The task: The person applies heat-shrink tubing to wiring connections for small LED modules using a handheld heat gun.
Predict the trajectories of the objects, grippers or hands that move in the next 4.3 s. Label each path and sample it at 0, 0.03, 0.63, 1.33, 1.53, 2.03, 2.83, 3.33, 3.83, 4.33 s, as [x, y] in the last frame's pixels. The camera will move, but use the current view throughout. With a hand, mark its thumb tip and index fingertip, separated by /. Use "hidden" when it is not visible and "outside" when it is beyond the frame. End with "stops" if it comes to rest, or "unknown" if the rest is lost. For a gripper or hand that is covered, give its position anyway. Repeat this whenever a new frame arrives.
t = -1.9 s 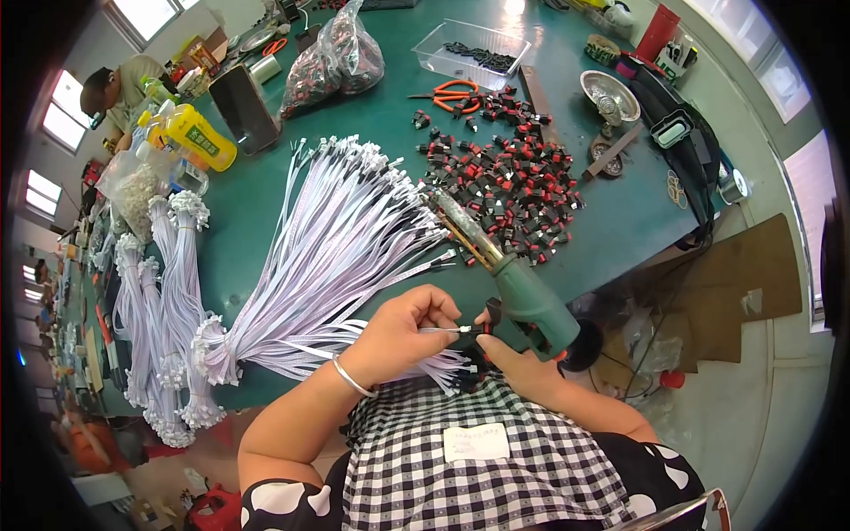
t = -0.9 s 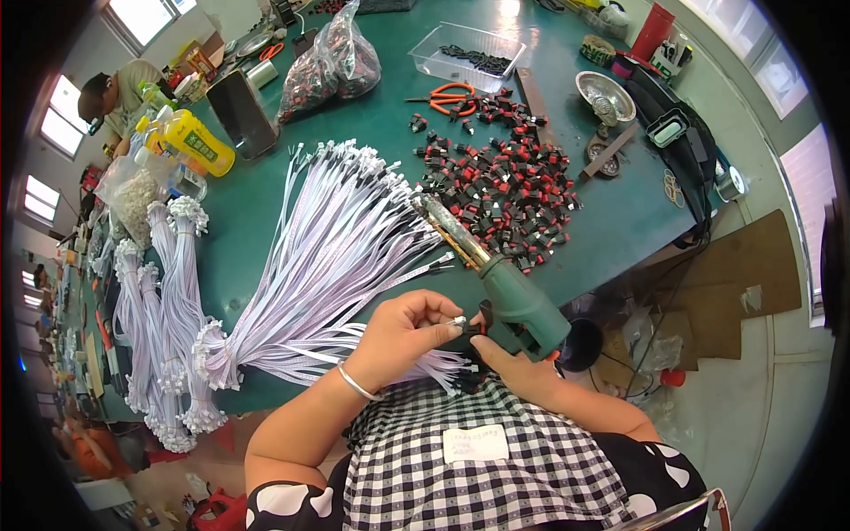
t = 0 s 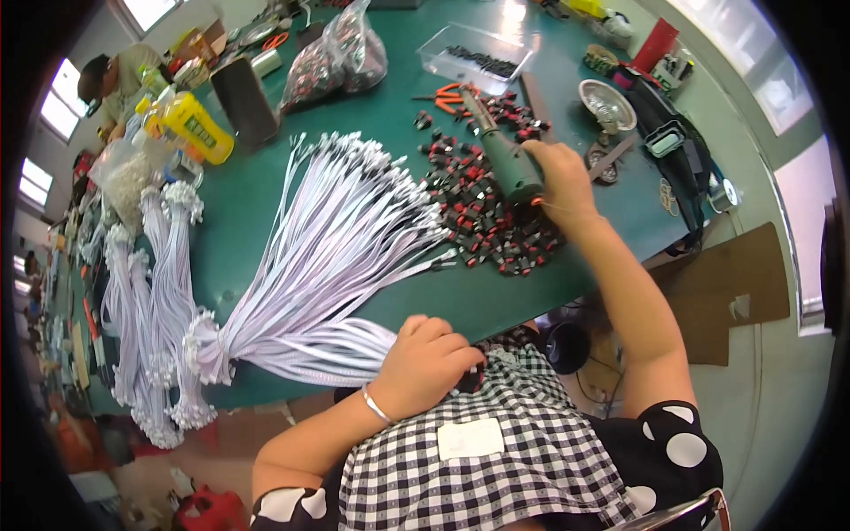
green soldering gun: [507, 162] [507, 165] [598, 157] [549, 264] [541, 274] [528, 271] [509, 273] [525, 273] [561, 384] [556, 380]
white ribbon cable with connector: hidden hidden [429, 251] [451, 318] [451, 315] [446, 327] [452, 333] [449, 325] [442, 292] [446, 293]
small black and red push switch: hidden hidden [567, 196] [503, 318] [495, 323] [483, 331] [474, 332] [476, 324] [467, 287] [470, 287]
left hand: [464, 363]/[473, 356] [465, 362]/[477, 356] [416, 257]/[411, 250] [436, 333]/[457, 307] [445, 321]/[450, 319] [444, 339]/[447, 337] [450, 343]/[447, 337] [450, 336]/[449, 333] [451, 297]/[446, 299] [453, 298]/[450, 300]
right hand: [534, 176]/[523, 147] [536, 175]/[524, 146] [572, 211]/[578, 174] [508, 329]/[516, 280] [500, 337]/[508, 285] [490, 336]/[498, 290] [481, 323]/[481, 326] [493, 316]/[493, 309] [536, 393]/[549, 359] [529, 390]/[540, 361]

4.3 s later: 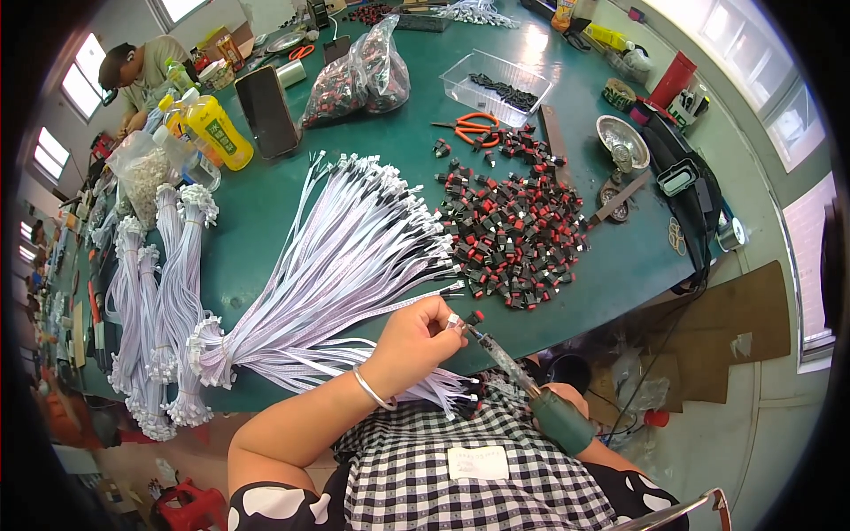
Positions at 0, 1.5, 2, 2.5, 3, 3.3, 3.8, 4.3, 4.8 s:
green soldering gun: [552, 413] [505, 310] [521, 292] [516, 312] [534, 335] [531, 290] [521, 290] [512, 284] [538, 308]
white ribbon cable with connector: [452, 323] [444, 347] [445, 340] [447, 340] [453, 348] [459, 353] [459, 342] [453, 345] [450, 334]
small black and red push switch: [475, 319] [473, 348] [479, 346] [480, 347] [482, 355] [482, 349] [480, 346] [475, 350] [480, 338]
left hand: [458, 328]/[455, 329] [453, 355]/[446, 355] [449, 358]/[447, 329] [459, 355]/[453, 301] [458, 362]/[458, 313] [457, 359]/[462, 325] [460, 352]/[460, 347] [458, 355]/[455, 352] [462, 346]/[457, 344]
right hand: [525, 420]/[538, 393] [477, 357]/[478, 333] [484, 347]/[486, 331] [482, 358]/[486, 331] [484, 362]/[481, 344] [494, 353]/[493, 334] [488, 353]/[486, 339] [482, 345]/[482, 338] [500, 351]/[506, 323]

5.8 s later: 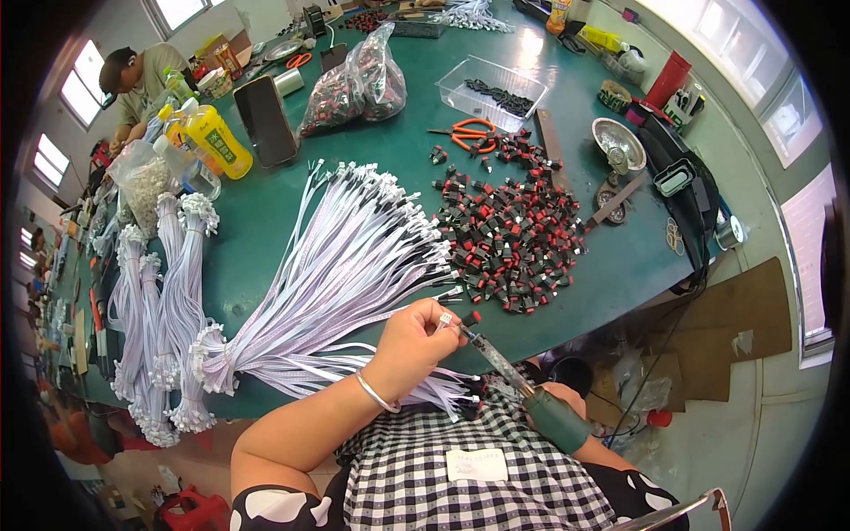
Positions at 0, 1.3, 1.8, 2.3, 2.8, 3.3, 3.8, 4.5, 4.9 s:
green soldering gun: [549, 412] [535, 321] [527, 332] [524, 334] [601, 245] [550, 261] [585, 303] [539, 294] [534, 293]
white ribbon cable with connector: [444, 321] [453, 352] [454, 357] [455, 355] [472, 388] hidden hidden hidden hidden
white ribbon cable with connector: hidden hidden hidden hidden hidden hidden [447, 320] [450, 374] [446, 373]
small black and red push switch: [471, 319] [489, 353] [483, 360] [482, 360] hidden hidden hidden hidden hidden
small black and red push switch: hidden hidden hidden hidden hidden hidden [536, 362] [493, 359] [486, 358]
left hand: [456, 327]/[456, 327] [456, 363]/[450, 355] [460, 368]/[456, 357] [462, 364]/[458, 359] [463, 397]/[464, 390] [430, 332]/[432, 320] [436, 332]/[432, 318] [450, 383]/[448, 377] [451, 387]/[452, 372]
right hand: [522, 417]/[533, 392] [488, 358]/[492, 343] [482, 370]/[486, 350] [482, 367]/[489, 347] [587, 261]/[603, 232] [561, 267]/[567, 247] [544, 361]/[552, 309] [498, 347]/[511, 317] [496, 338]/[499, 320]

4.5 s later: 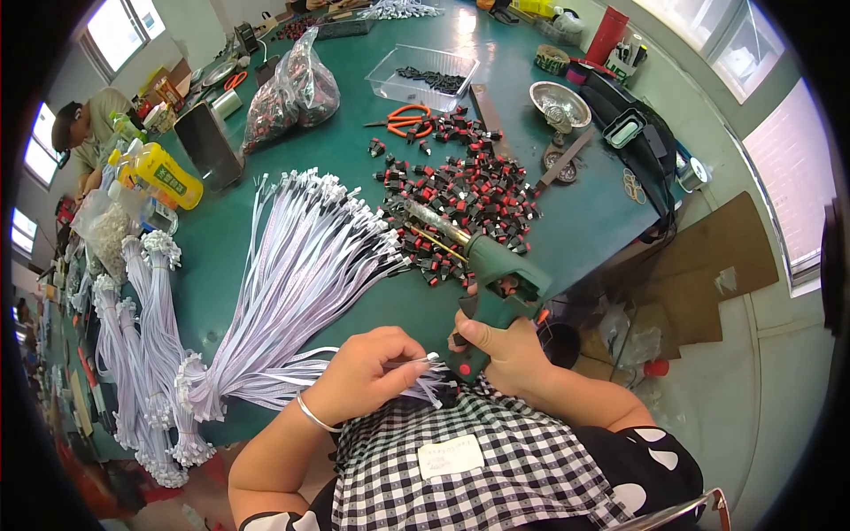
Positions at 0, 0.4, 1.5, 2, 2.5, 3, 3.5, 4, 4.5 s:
green soldering gun: [495, 264] [489, 264] [472, 272] [558, 319] [543, 384] [536, 383] [527, 305] [484, 281] [476, 300]
white ribbon cable with connector: [420, 360] [414, 359] [415, 353] [402, 323] [399, 306] [400, 307] [404, 329] [402, 334] [407, 339]
small black and red push switch: [461, 337] [452, 337] [439, 343] [430, 321] [426, 303] [426, 303] [432, 328] [448, 333] [441, 339]
left hand: [421, 369]/[418, 363] [421, 372]/[420, 358] [419, 358]/[411, 351] [414, 333]/[405, 331] [413, 313]/[407, 314] [414, 314]/[408, 316] [417, 337]/[410, 337] [414, 346]/[408, 338] [419, 355]/[413, 315]
right hand: [462, 324]/[472, 292] [456, 316]/[459, 297] [440, 323]/[446, 303] [520, 343]/[515, 304] [517, 398]/[519, 366] [510, 394]/[513, 365] [494, 344]/[486, 315] [454, 337]/[452, 324] [445, 347]/[444, 328]

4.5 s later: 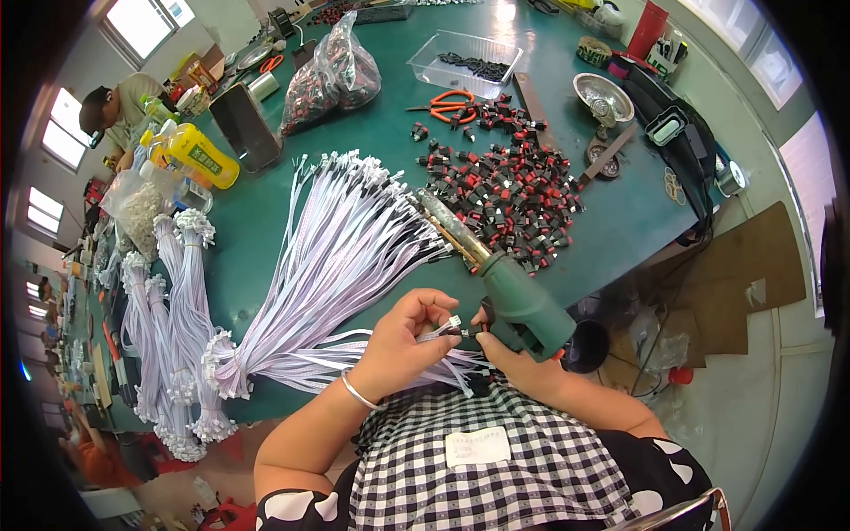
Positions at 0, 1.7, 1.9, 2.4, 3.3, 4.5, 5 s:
green soldering gun: [514, 292] [520, 299] [513, 312] [505, 324] [573, 383] [524, 301] [529, 316]
white ribbon cable with connector: [442, 328] [452, 323] [453, 333] [454, 336] [446, 306] [454, 346] [448, 368]
small black and red push switch: [477, 329] [478, 322] [477, 329] [473, 334] [463, 297] [476, 340] [481, 366]
left hand: [453, 344]/[450, 303] [450, 332]/[454, 323] [454, 339]/[452, 335] [457, 342]/[447, 341] [450, 313]/[444, 314] [458, 351]/[448, 351] [448, 379]/[440, 364]
right hand: [480, 338]/[480, 319] [483, 333]/[483, 311] [489, 333]/[482, 313] [482, 340]/[475, 326] [544, 389]/[553, 366] [487, 347]/[484, 323] [490, 368]/[490, 354]

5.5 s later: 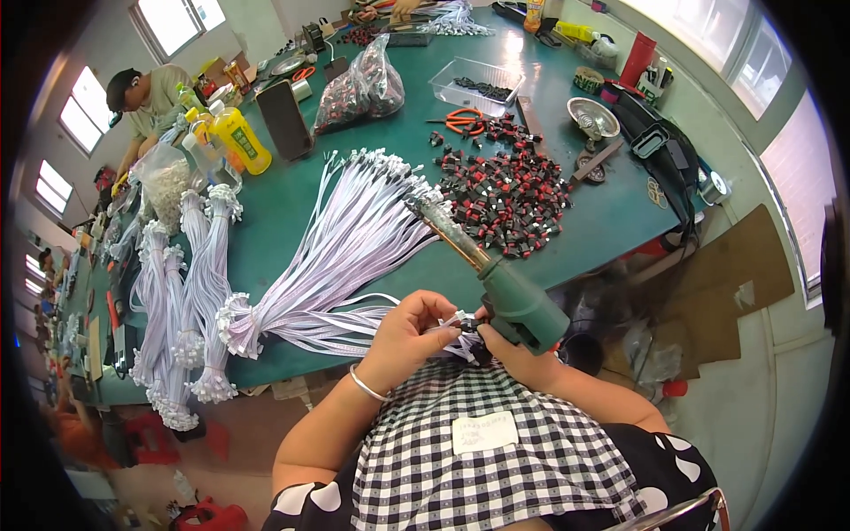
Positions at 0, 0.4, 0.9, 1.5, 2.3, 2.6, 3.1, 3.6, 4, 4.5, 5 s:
green soldering gun: [511, 292] [507, 288] [577, 245] [636, 242] [579, 243] [583, 245] [526, 241] [524, 248] [515, 240] [503, 241] [497, 242]
white ribbon cable with connector: [449, 321] [452, 314] [475, 324] hidden hidden hidden hidden hidden hidden hidden hidden
white ribbon cable with connector: hidden hidden hidden hidden hidden [413, 238] [442, 301] [459, 312] [454, 306] [461, 306] [467, 310]
small black and red push switch: [475, 324] [474, 319] [495, 324] hidden hidden hidden hidden hidden hidden hidden hidden
small black and red push switch: hidden hidden hidden hidden [528, 286] [533, 289] [491, 291] [485, 293] [481, 291] stops
left hand: [455, 334]/[450, 310] [458, 319]/[451, 305] [475, 333]/[475, 316] [491, 211]/[498, 201] [417, 248]/[409, 237] [399, 235]/[396, 231] [422, 313]/[446, 294] [452, 314]/[460, 303] [454, 311]/[456, 305] stops
right hand: [483, 328]/[482, 312] [478, 330]/[480, 307] [543, 278]/[546, 249] [606, 264]/[609, 235] [534, 294]/[553, 247] [538, 295]/[557, 250] [496, 302]/[499, 247] [491, 298]/[486, 281] [488, 295]/[485, 282] [484, 295]/[482, 285] [482, 293]/[483, 288]

